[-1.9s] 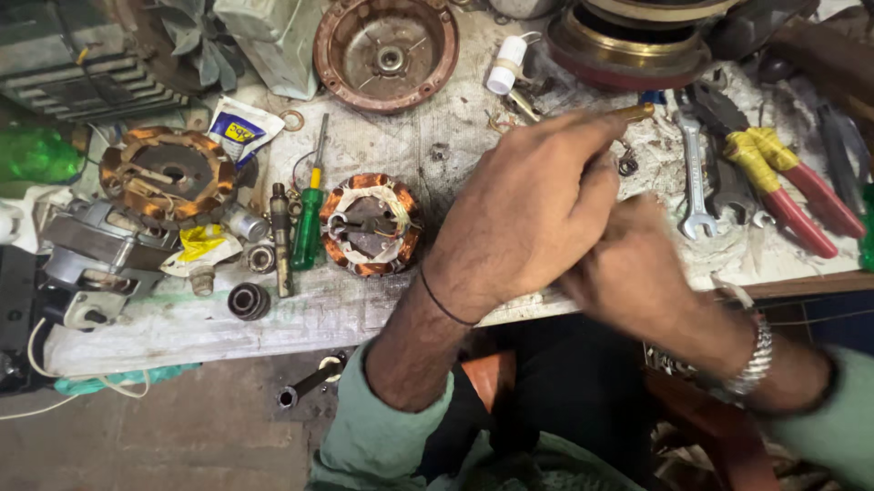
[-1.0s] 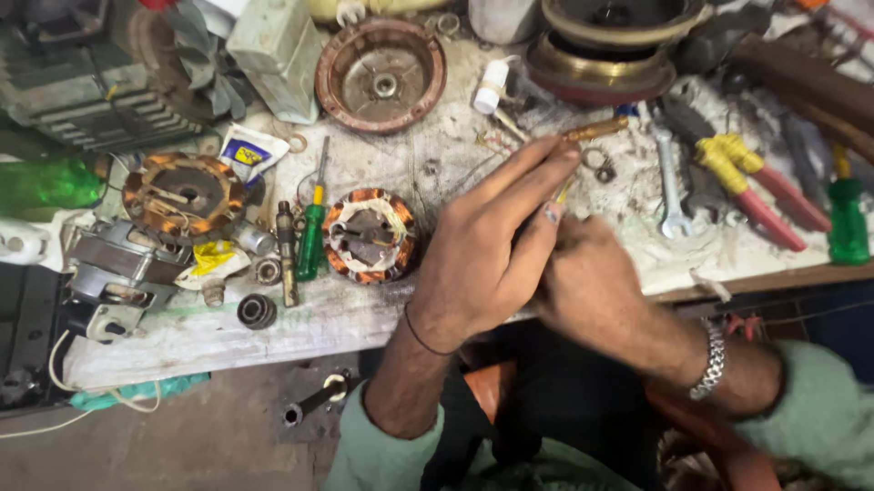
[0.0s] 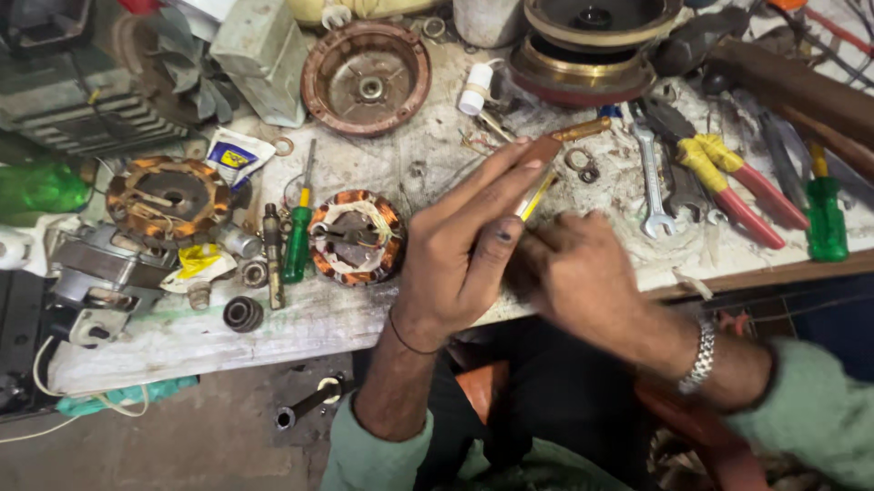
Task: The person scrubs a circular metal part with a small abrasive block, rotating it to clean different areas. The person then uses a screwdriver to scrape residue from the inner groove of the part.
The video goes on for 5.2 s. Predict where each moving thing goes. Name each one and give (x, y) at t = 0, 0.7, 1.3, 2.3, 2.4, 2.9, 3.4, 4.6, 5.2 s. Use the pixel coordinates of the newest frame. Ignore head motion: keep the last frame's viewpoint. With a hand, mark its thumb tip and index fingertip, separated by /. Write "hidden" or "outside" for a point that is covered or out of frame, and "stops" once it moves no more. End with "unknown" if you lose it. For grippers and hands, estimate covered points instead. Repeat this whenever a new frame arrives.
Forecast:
small dark abrasive block: (518, 266) (522, 268) (509, 261) (516, 275) (510, 285) (503, 280) (498, 284) hidden (502, 273)
left hand: (517, 217)/(530, 171) (523, 218)/(535, 179) (494, 216)/(508, 180) (504, 224)/(524, 169) (503, 234)/(524, 177) (496, 235)/(516, 176) (491, 242)/(515, 185) (513, 226)/(540, 163) (473, 265)/(520, 189)
right hand: (527, 275)/(528, 244) (523, 279)/(519, 265) (515, 279)/(512, 266) (519, 287)/(524, 251) (502, 283)/(486, 285) (502, 277)/(489, 289) (500, 284)/(484, 294) (514, 294)/(510, 281) (514, 271)/(492, 276)

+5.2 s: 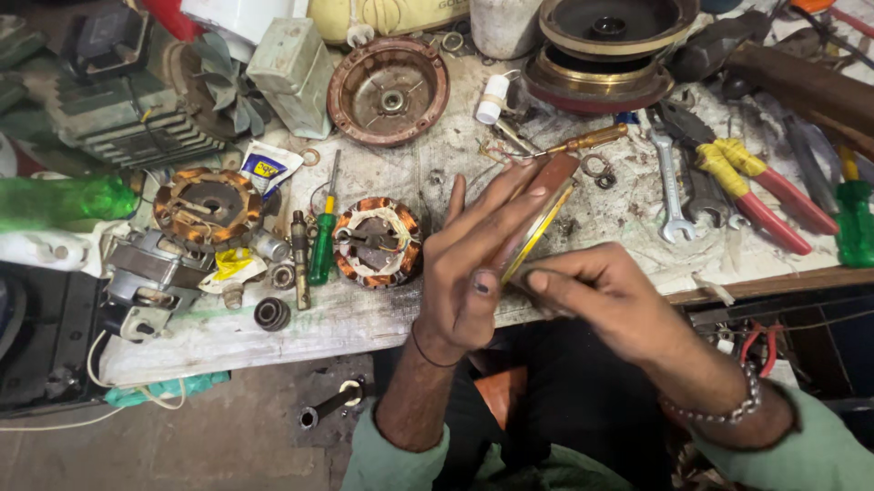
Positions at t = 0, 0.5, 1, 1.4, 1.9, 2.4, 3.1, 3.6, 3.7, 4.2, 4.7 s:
left hand: (488, 269)/(536, 194) (481, 268)/(546, 194) (485, 263)/(545, 195) (465, 275)/(521, 195) (460, 296)/(527, 215) (452, 289)/(520, 204) (512, 221)/(525, 160) (524, 244)/(543, 198) (516, 239)/(536, 194) (508, 237)/(526, 189) (487, 255)/(520, 200)
right hand: (532, 276)/(510, 281) (520, 300)/(509, 286) (520, 299)/(519, 287) (515, 296)/(508, 291) (521, 287)/(512, 300) (515, 285)/(501, 285) (513, 294)/(521, 263) (543, 288)/(547, 260) (528, 301)/(513, 295) (527, 293)/(509, 285) (538, 289)/(536, 262)

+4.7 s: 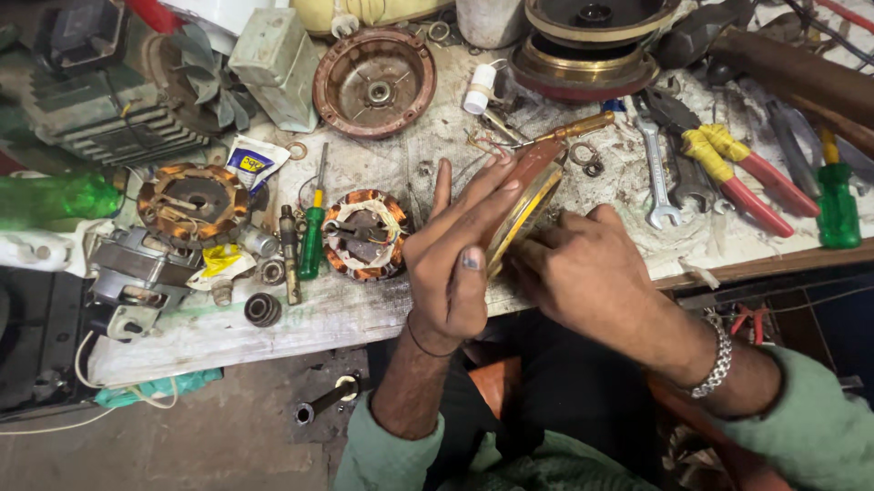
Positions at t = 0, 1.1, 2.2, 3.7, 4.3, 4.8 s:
left hand: (476, 246)/(508, 190) (469, 249)/(507, 190) (506, 230)/(483, 161) (483, 248)/(516, 184) (487, 239)/(520, 181) (485, 234)/(518, 176)
right hand: (530, 279)/(527, 252) (524, 274)/(532, 251) (507, 295)/(510, 267) (516, 289)/(507, 279) (520, 284)/(515, 275) (527, 280)/(524, 261)

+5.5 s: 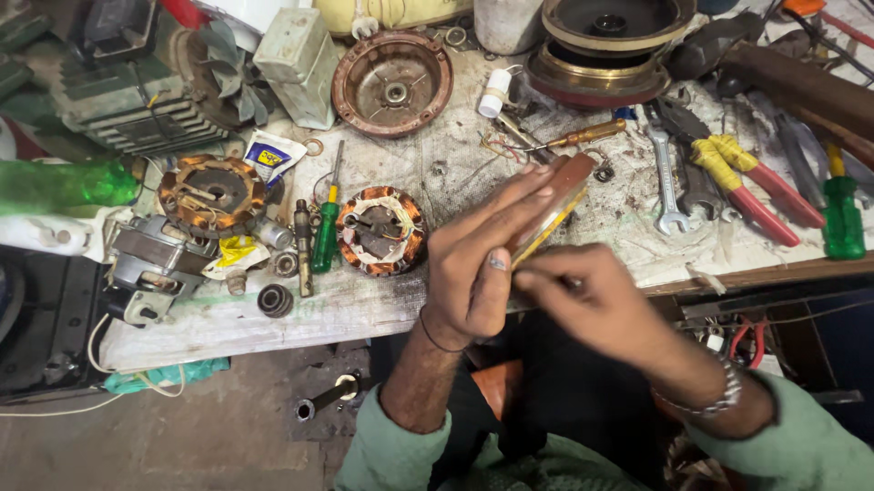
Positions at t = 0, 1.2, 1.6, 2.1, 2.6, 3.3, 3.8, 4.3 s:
red-brown circular metal cover with yellow ring: (544, 213) (540, 212) (537, 210) (529, 202) (544, 209) (542, 208) (542, 212) (550, 216)
left hand: (501, 241)/(538, 185) (496, 238)/(534, 184) (503, 224)/(522, 183) (505, 208)/(495, 159) (522, 234)/(522, 181) (523, 232)/(519, 178) (526, 236)/(522, 185) (536, 249)/(531, 194)
right hand: (524, 280)/(517, 277) (518, 290)/(506, 282) (514, 283)/(522, 274) (549, 242)/(539, 202) (530, 285)/(521, 276) (522, 285)/(514, 298) (534, 292)/(521, 281) (537, 294)/(530, 278)

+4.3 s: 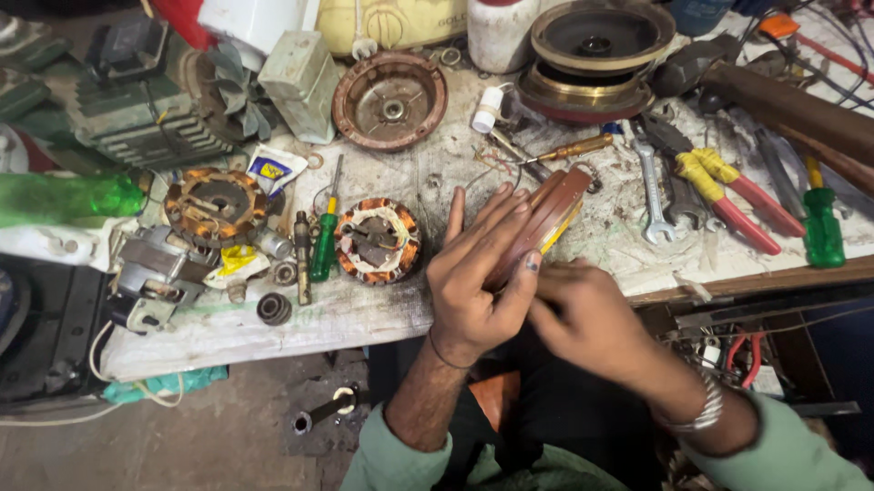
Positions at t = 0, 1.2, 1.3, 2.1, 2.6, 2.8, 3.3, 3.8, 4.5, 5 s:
red-brown circular metal cover with yellow ring: (541, 226) (532, 224) (521, 228) (533, 228) (544, 221) (542, 223) (545, 227) (540, 225) (531, 229) (527, 220)
left hand: (529, 258)/(523, 205) (509, 250)/(506, 204) (502, 248)/(501, 199) (521, 258)/(507, 204) (534, 245)/(522, 192) (536, 246)/(525, 192) (536, 254)/(523, 199) (531, 253)/(519, 201) (517, 256)/(504, 208) (534, 225)/(520, 177)
right hand: (532, 304)/(525, 288) (523, 296)/(526, 277) (510, 301)/(508, 291) (523, 307)/(508, 289) (537, 287)/(537, 265) (556, 291)/(552, 259) (539, 299)/(549, 307) (539, 299)/(534, 288) (534, 281)/(531, 308) (536, 307)/(533, 277)

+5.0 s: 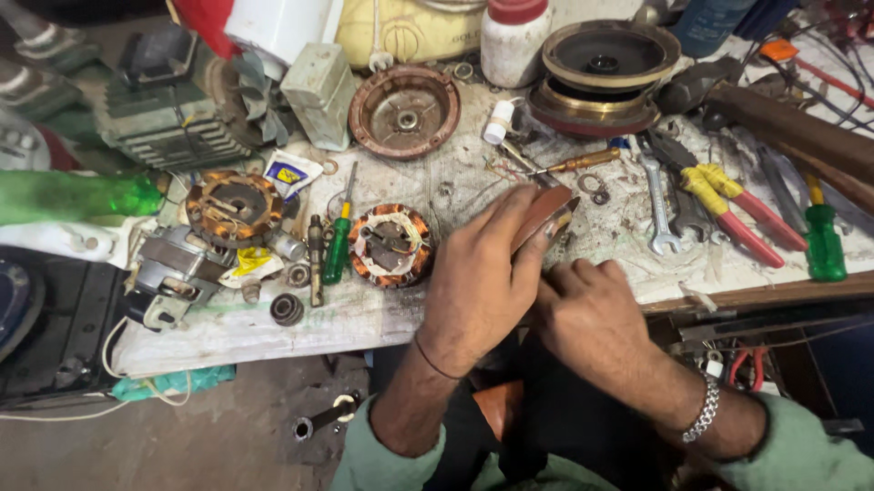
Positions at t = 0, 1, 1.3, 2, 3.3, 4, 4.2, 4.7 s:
red-brown circular metal cover with yellow ring: (535, 229) (543, 231) (545, 234) (530, 231) (542, 235) (516, 243) (518, 234) (541, 229)
left hand: (542, 234)/(529, 188) (535, 260)/(518, 216) (534, 260)/(518, 219) (540, 243)/(509, 190) (522, 261)/(508, 219) (514, 255)/(483, 200) (500, 235)/(488, 194) (519, 263)/(506, 217)
right hand: (540, 317)/(538, 287) (549, 280)/(534, 292) (546, 284)/(552, 305) (538, 321)/(537, 302) (534, 281)/(530, 310) (522, 334)/(518, 310) (539, 298)/(520, 251) (559, 296)/(557, 272)

